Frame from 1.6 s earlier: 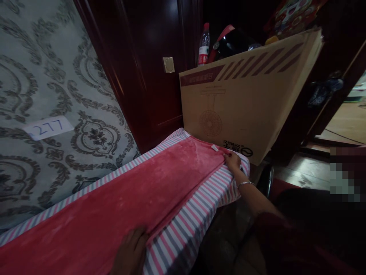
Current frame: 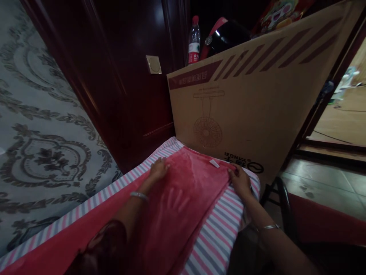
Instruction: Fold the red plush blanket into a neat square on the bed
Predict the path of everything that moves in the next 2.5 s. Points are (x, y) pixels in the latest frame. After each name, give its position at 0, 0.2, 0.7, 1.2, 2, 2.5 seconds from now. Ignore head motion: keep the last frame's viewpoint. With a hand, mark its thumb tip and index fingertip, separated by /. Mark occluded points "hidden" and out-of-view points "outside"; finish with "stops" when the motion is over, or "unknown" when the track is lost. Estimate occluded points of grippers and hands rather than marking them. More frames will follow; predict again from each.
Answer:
red plush blanket: (123, 222) (141, 223) (170, 210) (176, 210) (166, 206) (144, 202)
left hand: (168, 165)/(166, 159) (169, 157)/(166, 160) (180, 147)/(179, 148) (179, 144)/(178, 149) (192, 152)/(194, 149) (220, 182)/(227, 171)

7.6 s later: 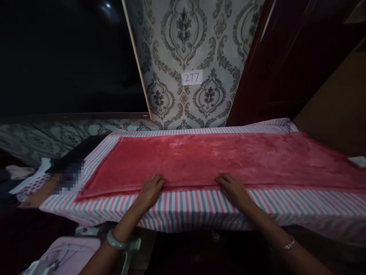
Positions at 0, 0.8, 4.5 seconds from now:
red plush blanket: (197, 162) (195, 165) (187, 158)
left hand: (159, 185)/(165, 186) (116, 192)/(120, 192) unknown
right hand: (222, 182)/(215, 181) (197, 194)/(191, 184) (244, 176)/(237, 168)

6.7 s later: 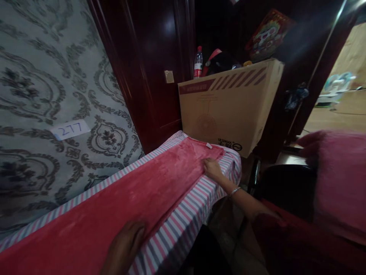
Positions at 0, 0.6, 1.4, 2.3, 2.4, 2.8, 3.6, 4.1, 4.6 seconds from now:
red plush blanket: (120, 206) (130, 197) stops
left hand: (142, 228)/(146, 225) (157, 207)/(157, 193) stops
right hand: (203, 164)/(201, 161) (207, 161)/(208, 155) (207, 159)/(210, 154) stops

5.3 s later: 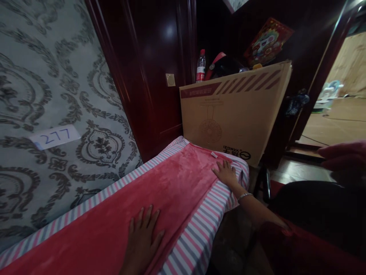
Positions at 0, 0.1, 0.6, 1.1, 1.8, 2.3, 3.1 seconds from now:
red plush blanket: (123, 218) (123, 218) (123, 218) (123, 218) (123, 218) (123, 218) (133, 213)
left hand: (158, 230)/(157, 212) (158, 230)/(157, 212) (158, 231)/(157, 212) (158, 232)/(157, 213) (156, 181)/(151, 173) stops
right hand: (213, 169)/(218, 162) (213, 169)/(218, 162) (214, 170)/(218, 163) (213, 168)/(217, 163) (178, 164)/(177, 159) (188, 152)/(188, 149) (194, 150)/(195, 148)

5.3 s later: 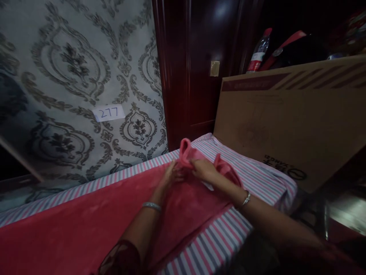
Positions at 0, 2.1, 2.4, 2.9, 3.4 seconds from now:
red plush blanket: (120, 212) (99, 230) (99, 231) (99, 227) (99, 236)
left hand: (176, 160)/(181, 165) (170, 204)/(156, 183) (168, 204)/(156, 183) (163, 198)/(152, 183) unknown
right hand: (193, 169)/(190, 164) (198, 221)/(192, 206) (224, 198)/(230, 181) (230, 199)/(223, 188) (229, 200)/(223, 188)

